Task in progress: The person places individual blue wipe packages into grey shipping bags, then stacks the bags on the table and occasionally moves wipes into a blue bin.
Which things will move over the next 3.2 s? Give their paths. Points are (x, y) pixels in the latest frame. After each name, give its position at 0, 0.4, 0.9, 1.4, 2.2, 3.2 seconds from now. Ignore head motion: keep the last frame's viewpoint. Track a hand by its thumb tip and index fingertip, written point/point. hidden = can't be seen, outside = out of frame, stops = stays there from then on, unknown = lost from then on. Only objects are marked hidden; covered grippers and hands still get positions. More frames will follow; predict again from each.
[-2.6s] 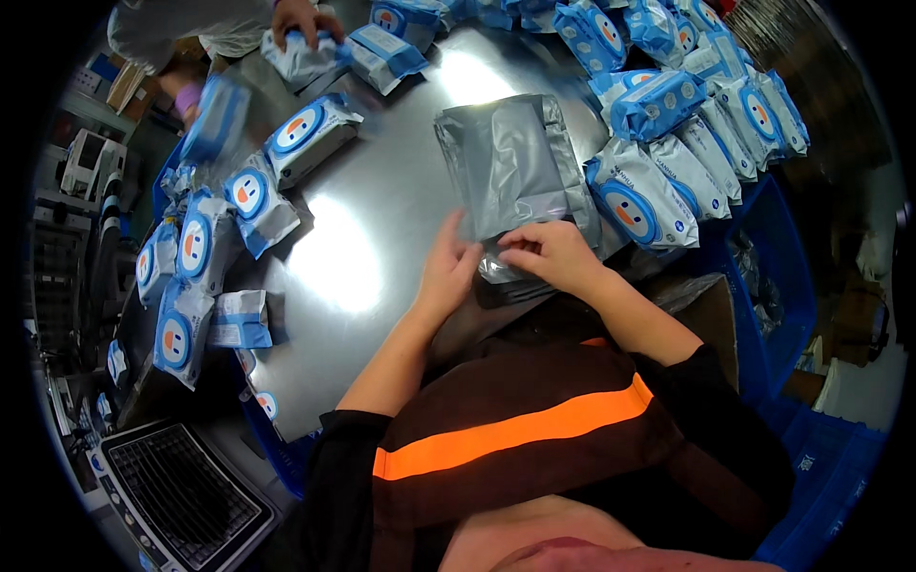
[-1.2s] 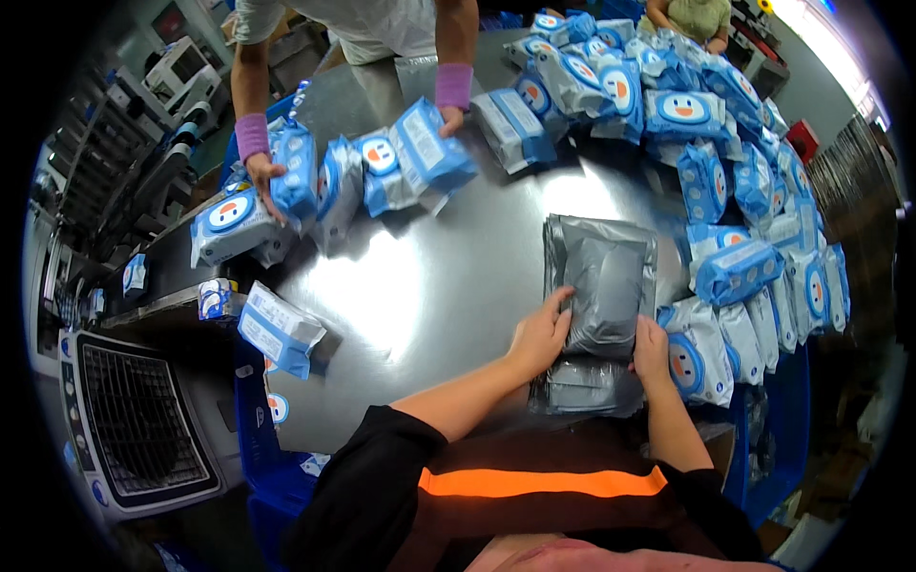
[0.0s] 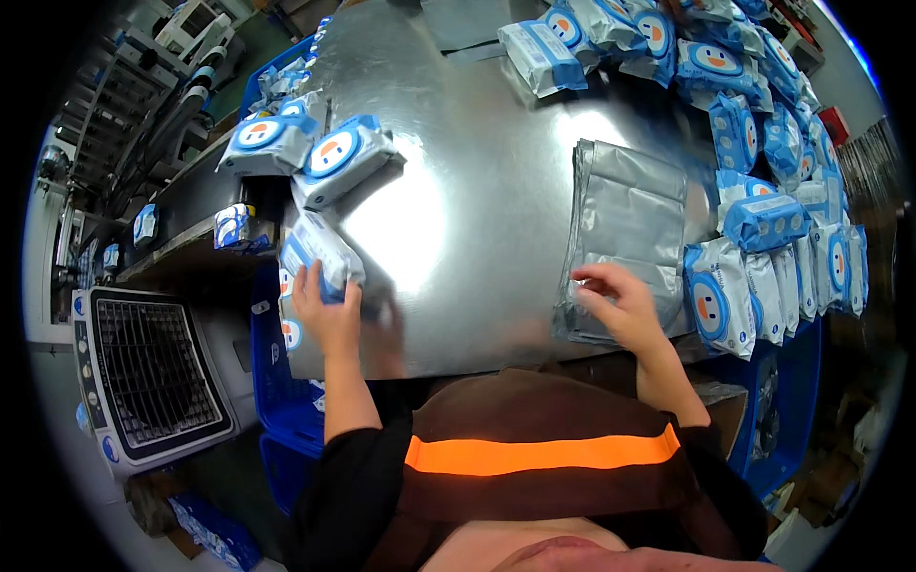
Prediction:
blue and white wipe package: (323, 257) (553, 243) (671, 268) (672, 305) (611, 364) hidden
grey shipping bag: (633, 229) (633, 229) (617, 203) (644, 206) (619, 277) (634, 247)
left hand: (348, 283)/(316, 262) (518, 343)/(518, 303) (598, 268)/(602, 257) (611, 261)/(621, 252) (560, 343)/(560, 337) (564, 283)/(557, 300)
right hand: (588, 294)/(582, 275) (572, 281)/(562, 233) (661, 305)/(688, 254) (642, 332)/(673, 289) (645, 357)/(641, 355) (640, 375)/(639, 372)

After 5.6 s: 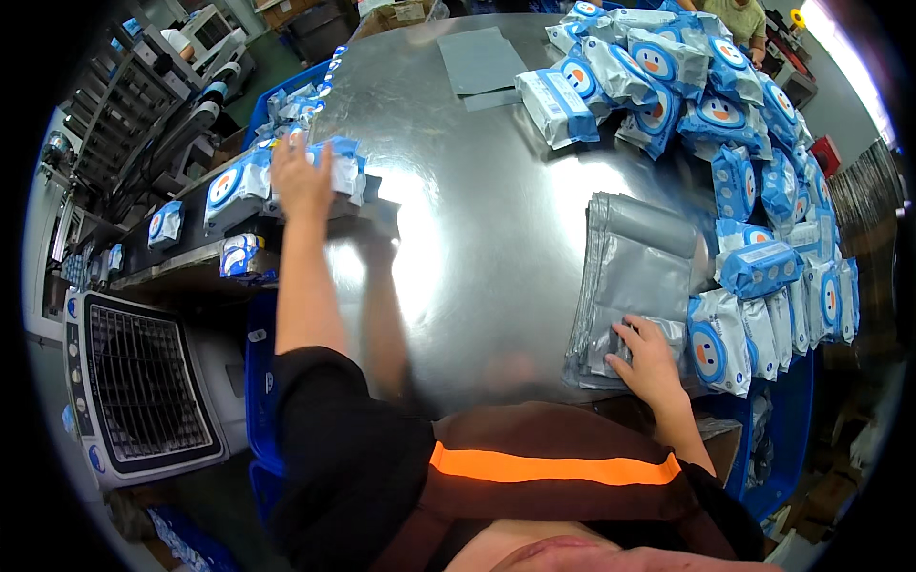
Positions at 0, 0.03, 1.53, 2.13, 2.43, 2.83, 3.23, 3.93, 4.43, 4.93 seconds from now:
blue and white wipe package: (338, 172) (336, 173) (652, 367) (619, 371) (601, 401) (641, 328) (641, 344) hidden hidden hidden
grey shipping bag: (644, 283) (644, 283) (640, 271) (632, 275) (628, 320) (676, 257) (655, 251) (633, 243) (640, 260) (641, 275)
left hand: (340, 158)/(318, 146) (317, 157)/(295, 149) (616, 305)/(617, 298) (588, 326)/(589, 314) (558, 395)/(562, 382) (617, 303)/(615, 265) (616, 311)/(600, 270) (594, 310)/(592, 285) (596, 304)/(580, 309) (592, 331)/(585, 348)
right hand: (616, 356)/(622, 327) (614, 356)/(621, 328) (647, 395)/(669, 354) (657, 350)/(660, 350) (631, 417)/(635, 419) (683, 328)/(689, 321) (673, 330)/(693, 300) (651, 283)/(681, 255) (648, 341)/(664, 323) (613, 355)/(618, 350)

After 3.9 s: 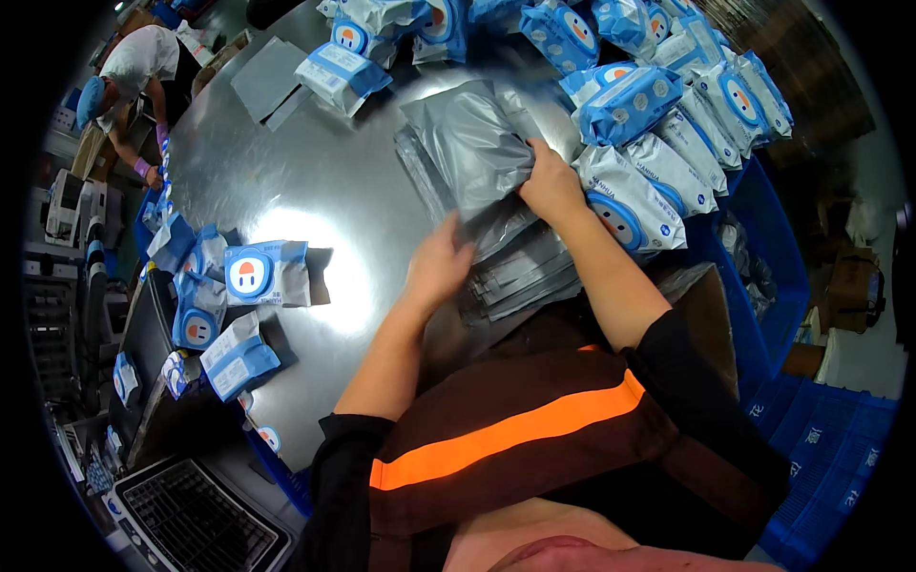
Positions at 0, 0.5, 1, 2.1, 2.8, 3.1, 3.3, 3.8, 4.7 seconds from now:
grey shipping bag: (472, 154) (476, 170) (484, 184) (469, 197) (755, 189) hidden hidden hidden hidden
blue and white wipe package: (266, 273) (266, 273) (266, 273) (266, 273) (266, 273) (266, 273) (266, 273) (264, 279) (274, 499)
bunch of blue wipe packages: (196, 279) (196, 279) (196, 279) (196, 279) (196, 279) (196, 279) (196, 279) (193, 304) (253, 408)
left hand: (467, 241)/(455, 218) (460, 238)/(452, 249) (473, 264)/(479, 283) (430, 223)/(421, 196) (447, 239)/(436, 216) (469, 248)/(454, 215) (269, 190)/(253, 164) (218, 197)/(197, 194) (243, 440)/(239, 425)
right hand: (515, 180)/(533, 136) (530, 245)/(537, 218) (498, 279)/(496, 274) (508, 195)/(513, 197) (779, 242)/(772, 228) (585, 252)/(579, 229) (430, 312)/(404, 281) (325, 300)/(279, 259) (321, 500)/(270, 481)

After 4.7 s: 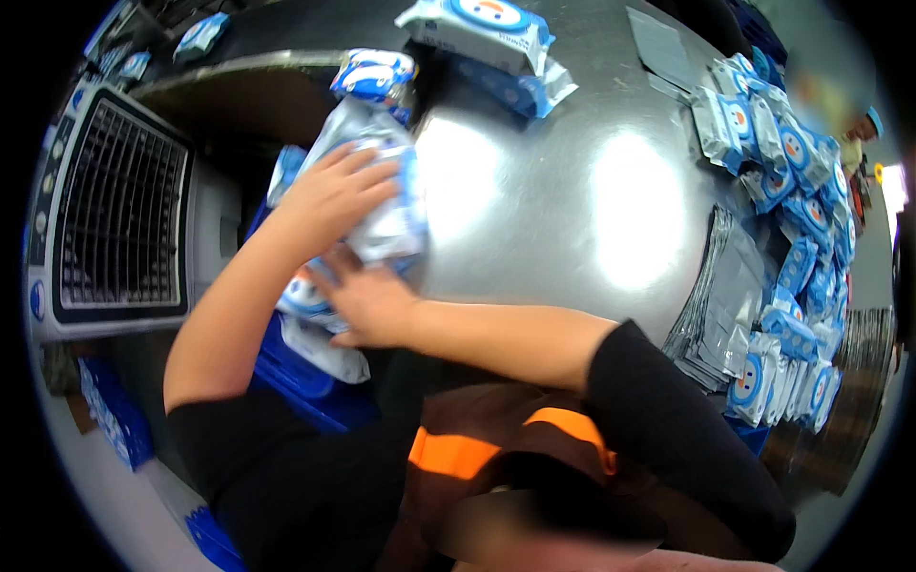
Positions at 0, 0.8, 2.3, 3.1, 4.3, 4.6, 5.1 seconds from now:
blue and white wipe package: (479, 31) (533, 62) (635, 236) (721, 369) (664, 342) (646, 365) hidden
grey shipping bag: (726, 300) (726, 300) (726, 300) (736, 280) (733, 284) (707, 308) (734, 300)
left hand: (365, 201)/(387, 186) (566, 39)/(514, 45) (632, 246)/(642, 208) (713, 301)/(714, 296) (654, 308)/(650, 302) (638, 339)/(633, 334) (678, 309)/(661, 312)
right hand: (341, 341)/(312, 265) (643, 302)/(643, 285) (625, 318)/(671, 257) (711, 411)/(743, 379) (687, 364)/(681, 365) (674, 390)/(673, 390) (713, 368)/(716, 366)

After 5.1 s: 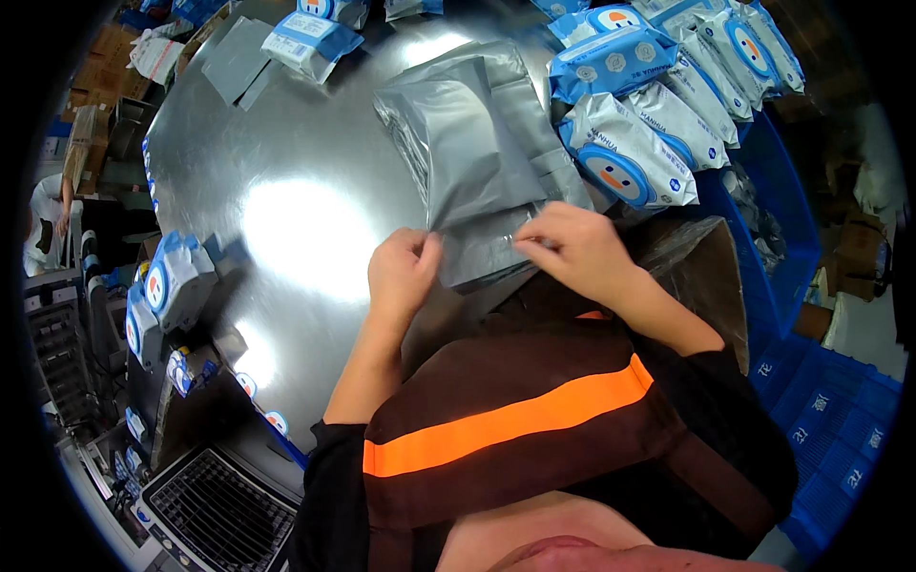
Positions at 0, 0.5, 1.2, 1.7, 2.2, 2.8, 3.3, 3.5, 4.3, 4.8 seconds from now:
grey shipping bag: (461, 157) (461, 153) (466, 142) (445, 145) (735, 195) hidden hidden hidden hidden hidden
blue and white wipe package: (180, 279) (180, 279) (180, 279) (180, 279) (281, 238) (345, 256) (543, 174) (547, 217) (531, 217) (504, 243)
grey shipping bag: hidden hidden hidden hidden (474, 149) (474, 149) (474, 149) (463, 107) (468, 110) (478, 111)
left hand: (435, 234)/(431, 251) (422, 232)/(418, 258) (423, 204)/(427, 166) (423, 182)/(413, 160) (279, 219)/(264, 203) (341, 262)/(310, 255) (478, 182)/(476, 166) (474, 165)/(472, 156) (484, 192)/(492, 174) (454, 199)/(449, 194)
right hand: (523, 247)/(527, 237) (607, 283)/(606, 282) (530, 170)/(540, 181) (478, 139)/(489, 108) (788, 195)/(765, 173) (380, 307)/(370, 213) (623, 197)/(574, 127) (588, 261)/(573, 167) (529, 246)/(544, 167) (552, 189)/(554, 182)

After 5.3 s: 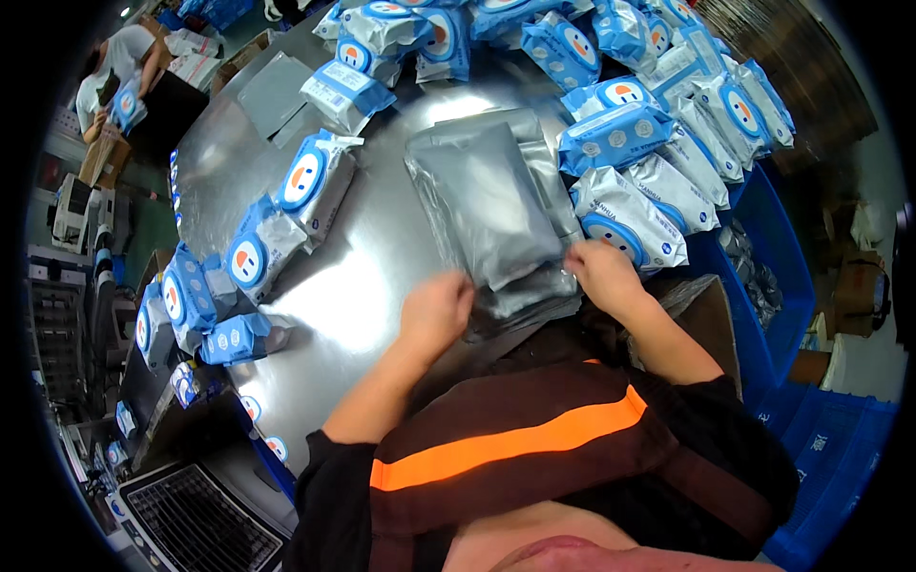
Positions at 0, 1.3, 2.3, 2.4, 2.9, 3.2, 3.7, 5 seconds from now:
grey shipping bag: (491, 207) (490, 218) (513, 238) (675, 234) hidden hidden hidden hidden
blue and white wipe package: (263, 249) (263, 249) (263, 249) (270, 264) (312, 280) (325, 290) (465, 142) (335, 281)
bunch of blue wipe packages: hidden (201, 284) (201, 284) (201, 284) (201, 284) (201, 284) (229, 270) (307, 501)
left hand: (469, 287)/(461, 283) (439, 290)/(449, 254) (383, 229)/(361, 201) (340, 232)/(301, 211) (330, 293)/(293, 278) (375, 347)/(359, 325) (173, 226)/(143, 217) (273, 518)/(254, 502)
right hand: (567, 261)/(571, 255) (612, 284)/(598, 264) (572, 264)/(554, 221) (732, 269)/(716, 234) (480, 284)/(469, 241) (387, 316)/(353, 258) (519, 187)/(523, 122) (291, 510)/(262, 500)

